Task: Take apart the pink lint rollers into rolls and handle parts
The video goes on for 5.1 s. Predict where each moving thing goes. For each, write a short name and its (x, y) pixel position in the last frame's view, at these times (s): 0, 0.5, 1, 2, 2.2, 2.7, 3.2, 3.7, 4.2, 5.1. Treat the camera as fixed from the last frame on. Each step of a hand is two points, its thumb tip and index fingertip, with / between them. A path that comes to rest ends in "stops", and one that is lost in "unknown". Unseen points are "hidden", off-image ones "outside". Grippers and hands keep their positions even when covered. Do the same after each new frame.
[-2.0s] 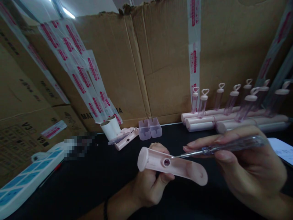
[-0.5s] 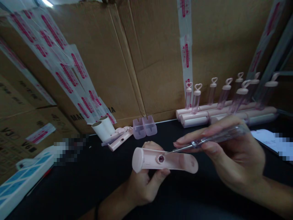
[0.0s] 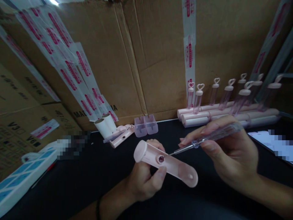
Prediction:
clear-handled screwdriver: (207, 139) (212, 145) (212, 145) (195, 140) (201, 145) (205, 163) (199, 150) (202, 143) (209, 144) (198, 139)
pink roller frame: (166, 163) (167, 161) (163, 156) (167, 160) (168, 158) (164, 161) (170, 165) (168, 164) (164, 161) (169, 170)
left hand: (164, 169)/(164, 157) (164, 169)/(166, 154) (166, 171)/(169, 156) (166, 174)/(170, 164) (169, 169)/(173, 162) (175, 171)/(171, 168) (176, 175)/(171, 177) (171, 174)/(172, 165) (163, 171)/(166, 162) (168, 181)/(166, 173)
right hand: (199, 145)/(207, 137) (202, 155)/(212, 142) (210, 149)/(216, 143) (199, 138)/(197, 137) (200, 147)/(198, 142) (196, 179)/(191, 162) (197, 155)/(189, 151) (203, 146)/(194, 143) (209, 149)/(205, 143) (200, 137)/(195, 138)

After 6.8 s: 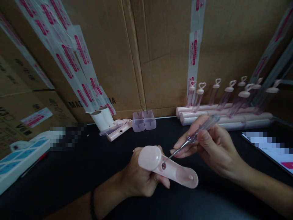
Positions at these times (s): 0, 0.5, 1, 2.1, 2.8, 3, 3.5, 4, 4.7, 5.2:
clear-handled screwdriver: (193, 137) (195, 138) (210, 147) (193, 139) (197, 127) (195, 129) (191, 134) (187, 138) (205, 122) (175, 131)
pink roller frame: (168, 167) (168, 168) (165, 162) (167, 169) (177, 153) (172, 155) (175, 161) (169, 168) stops
clear purple handle tube: hidden hidden hidden hidden (159, 158) (158, 158) (156, 160) (158, 161) (147, 179) (143, 178)
left hand: (174, 184)/(163, 173) (175, 187)/(162, 171) (164, 170)/(162, 176) (173, 191)/(161, 170) (176, 179)/(164, 157) (175, 176)/(165, 157) (179, 205)/(164, 157) (180, 203)/(166, 160) (180, 210)/(150, 198) unknown
right hand: (198, 132)/(192, 135) (199, 134)/(193, 137) (201, 155)/(197, 148) (196, 132)/(190, 136) (193, 128)/(189, 133) (193, 127)/(188, 132) (190, 132)/(185, 136) (191, 127)/(187, 133) (206, 119)/(201, 123) (180, 134)/(175, 135)

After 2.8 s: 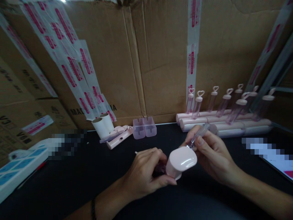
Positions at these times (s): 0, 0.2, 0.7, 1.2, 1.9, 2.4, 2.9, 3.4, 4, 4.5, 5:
clear-handled screwdriver: (198, 136) (196, 138) (191, 143) (188, 147) (205, 132) (177, 139) (183, 153) stops
pink roller frame: (179, 164) (174, 165) (177, 172) (171, 180) stops
clear purple handle tube: (161, 168) (160, 168) (158, 170) (160, 171) (149, 191) (145, 191) (140, 191) (141, 150) (160, 147) (164, 152) (163, 170)
pink heart-loop cap: hidden hidden hidden hidden (141, 148) (145, 150) (149, 152) (165, 162) (185, 139) (185, 150) (177, 168)
left hand: (179, 191)/(166, 167) (178, 188)/(167, 167) outside/(166, 168) (184, 218)/(168, 171) outside/(152, 213) unknown
right hand: (194, 138)/(190, 143) (194, 137)/(189, 142) (191, 142)/(186, 145) (192, 137)/(188, 143) (207, 129)/(202, 133) (181, 142)/(176, 143) (178, 148)/(173, 139) (170, 165)/(163, 153) (191, 131)/(188, 140) (184, 148)/(185, 155) (181, 165)/(183, 179)

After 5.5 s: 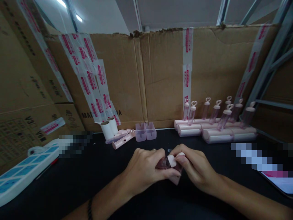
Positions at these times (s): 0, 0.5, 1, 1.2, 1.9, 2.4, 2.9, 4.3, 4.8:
pink roller frame: (175, 178) (175, 178) (175, 178) (175, 178) (175, 178) (160, 170) (114, 172) (112, 159) (112, 159)
clear purple handle tube: (160, 163) (104, 118) (110, 142) (111, 142) (113, 143) (115, 143) (110, 149) (110, 144) (110, 144)
pink heart-loop cap: (174, 159) (164, 141) (126, 128) (125, 130) hidden hidden hidden hidden hidden
left hand: (179, 173)/(158, 166) (110, 119)/(108, 118) (111, 138)/(110, 136) (115, 139)/(114, 135) (120, 139)/(119, 136) (121, 137)/(120, 135) (118, 135)/(117, 133) (157, 163)/(151, 168) (150, 155)/(144, 162)
right hand: (177, 157)/(173, 162) (166, 140)/(164, 139) (123, 128)/(125, 126) (122, 131)/(124, 128) (134, 140)/(132, 138) (159, 177)/(158, 176) (116, 175)/(117, 174) (184, 146)/(182, 143) (186, 127)/(187, 125)

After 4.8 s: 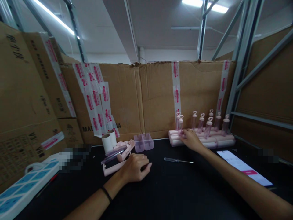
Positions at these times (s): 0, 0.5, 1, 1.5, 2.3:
pink lint roller with heart-loop handle: (180, 140) (170, 146) (166, 147) (182, 133) (184, 132)
clear purple roller cover: (180, 143) (169, 150) (157, 153) (144, 142) (154, 152)
left hand: (150, 163)/(145, 171) (153, 152)/(152, 156) (160, 155)/(157, 147) (142, 141)/(143, 140) (157, 150)/(156, 144)
right hand: (180, 137)/(181, 136) (170, 145)/(172, 144) (165, 149)/(162, 149) (181, 133)/(177, 134) (184, 131)/(181, 133)

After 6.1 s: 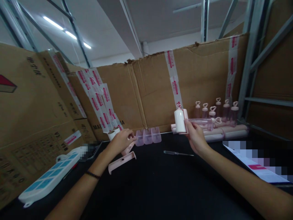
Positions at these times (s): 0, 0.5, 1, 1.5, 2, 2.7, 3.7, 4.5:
pink roller frame: (122, 161) (118, 168) (119, 167) (116, 169) stops
pink lint roller with heart-loop handle: hidden (185, 124) (175, 132) (163, 140) (148, 147) (153, 152) (154, 150) (153, 153)
left hand: (136, 140)/(133, 140) (112, 168)/(113, 168) (119, 157)/(122, 144) (156, 142)/(157, 137) (145, 148)/(140, 137) (153, 156)/(154, 142) (153, 153)/(156, 142) (157, 158)/(153, 142)

